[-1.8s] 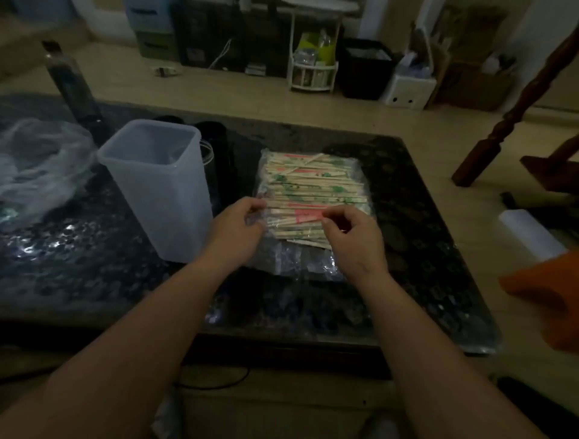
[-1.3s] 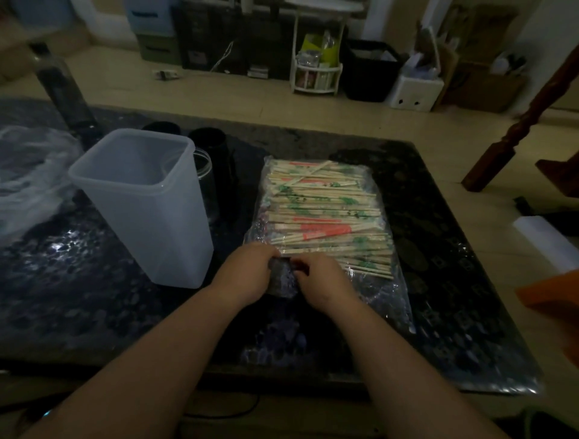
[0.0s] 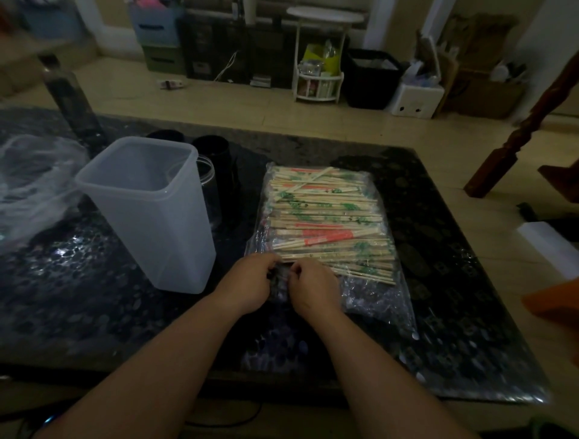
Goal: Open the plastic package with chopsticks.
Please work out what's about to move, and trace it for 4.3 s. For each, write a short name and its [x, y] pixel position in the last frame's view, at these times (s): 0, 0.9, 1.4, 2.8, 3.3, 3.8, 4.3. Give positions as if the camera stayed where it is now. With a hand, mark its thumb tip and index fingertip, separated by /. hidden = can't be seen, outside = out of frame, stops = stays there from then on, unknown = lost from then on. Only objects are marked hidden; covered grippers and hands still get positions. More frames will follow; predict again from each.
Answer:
left hand: [266, 277]/[286, 260] [265, 274]/[285, 257] [267, 279]/[294, 270] [265, 283]/[287, 266] [271, 292]/[291, 273] [291, 293]/[292, 279] [281, 250]/[283, 250]
right hand: [293, 268]/[292, 273] [288, 268]/[285, 263] [288, 270]/[287, 274] [301, 322]/[290, 320] [306, 324]/[292, 320] [316, 313]/[300, 307] [303, 294]/[302, 274]

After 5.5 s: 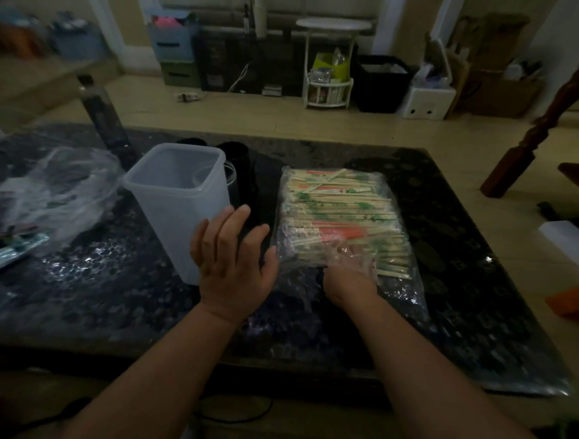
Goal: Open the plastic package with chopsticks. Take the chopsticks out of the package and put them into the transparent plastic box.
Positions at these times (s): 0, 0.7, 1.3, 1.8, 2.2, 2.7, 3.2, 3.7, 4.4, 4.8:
tall translucent plastic box: [183, 206] [189, 212] [238, 221] [233, 227] [228, 233] [229, 245] [235, 243] [237, 243] [234, 242] [234, 240]
bunch of wrapped chopsticks: hidden [352, 270] [355, 277] [340, 244] [411, 240] [390, 223] [326, 241] [288, 248] [275, 247] [274, 242]
left hand: [268, 242]/[261, 227] [219, 202]/[119, 183] [280, 235]/[226, 165] [283, 240]/[241, 167] [275, 260]/[269, 185] [276, 272]/[275, 197] [285, 271]/[280, 192] [287, 274]/[283, 194] [283, 271]/[272, 189] [283, 268]/[272, 187]
right hand: [334, 268]/[330, 241] [332, 267]/[327, 249] [332, 268]/[323, 262] [326, 246]/[331, 242] [432, 202]/[427, 215] [413, 200]/[404, 215] [319, 234]/[321, 233] [335, 242]/[337, 234] [336, 294]/[322, 297] [336, 263]/[341, 249]

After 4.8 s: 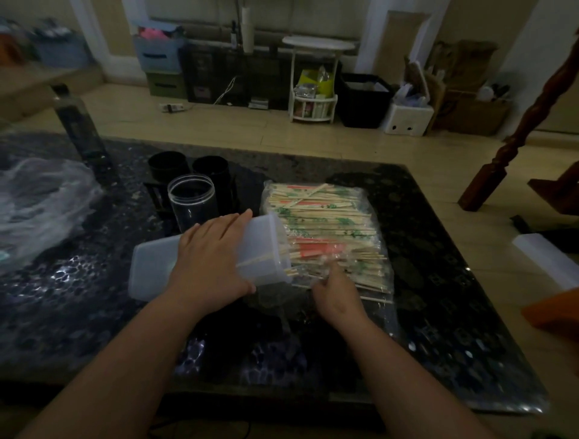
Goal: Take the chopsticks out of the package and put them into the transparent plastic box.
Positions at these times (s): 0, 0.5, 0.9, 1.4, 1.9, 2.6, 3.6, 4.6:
bunch of wrapped chopsticks: hidden [341, 294] [341, 302] [343, 309] [349, 309] [338, 254] [290, 264] [258, 262]
right hand: [316, 280]/[320, 265] [324, 287]/[319, 276] [319, 293]/[319, 284] [320, 297]/[319, 289] [321, 296]/[317, 286] [329, 241]/[330, 248] [319, 253]/[327, 250] [316, 312]/[319, 263]

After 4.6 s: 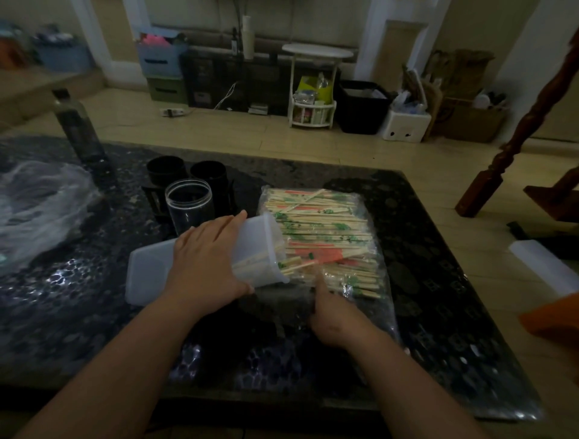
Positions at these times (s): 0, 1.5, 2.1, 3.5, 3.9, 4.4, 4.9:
bunch of wrapped chopsticks: hidden hidden [336, 291] [378, 233] [310, 260] [271, 266] [262, 265]
right hand: [311, 317]/[315, 267] [315, 293]/[304, 273] [316, 301]/[309, 294] [388, 210]/[365, 230] [324, 237]/[324, 240] [319, 259]/[319, 248] [321, 295]/[316, 302]

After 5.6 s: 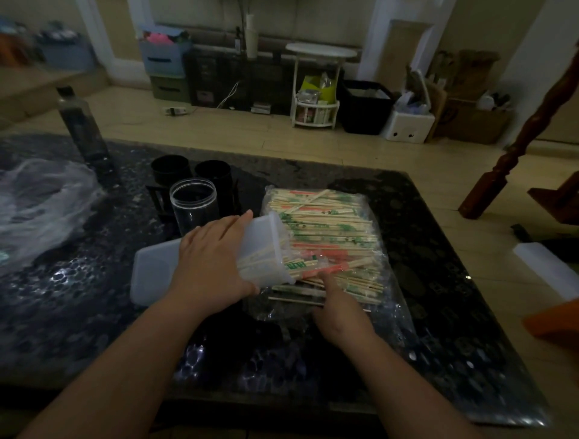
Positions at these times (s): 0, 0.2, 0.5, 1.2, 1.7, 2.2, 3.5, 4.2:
bunch of wrapped chopsticks: hidden hidden hidden hidden [329, 293] [329, 303] [323, 269] [377, 241]
right hand: [318, 308]/[322, 269] [313, 294]/[316, 278] [315, 294]/[309, 283] [325, 268]/[332, 290] [312, 294]/[301, 282] [307, 297]/[301, 284] [315, 259]/[327, 258] [400, 214]/[373, 230]

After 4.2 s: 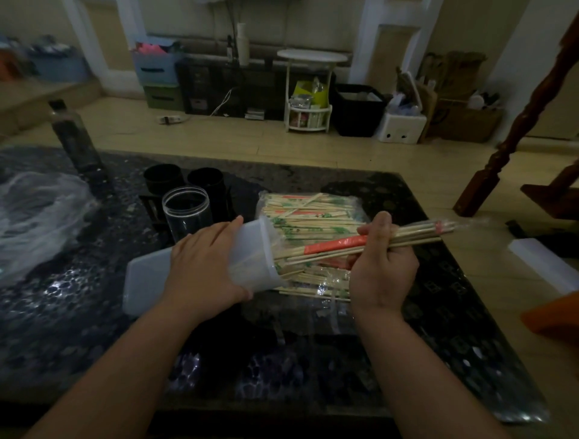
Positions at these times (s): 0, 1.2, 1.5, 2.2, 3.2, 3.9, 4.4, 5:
bunch of wrapped chopsticks: [366, 243] [261, 266] [261, 266] hidden hidden hidden hidden hidden
bunch of wrapped chopsticks: hidden hidden hidden hidden [328, 307] [332, 309] [324, 270] [358, 239]
right hand: [388, 215]/[362, 232] [324, 275]/[325, 287] [311, 319]/[313, 316] [316, 297]/[301, 280] [306, 306]/[300, 293] [311, 304]/[295, 289] [290, 270]/[304, 269] [353, 211]/[348, 235]

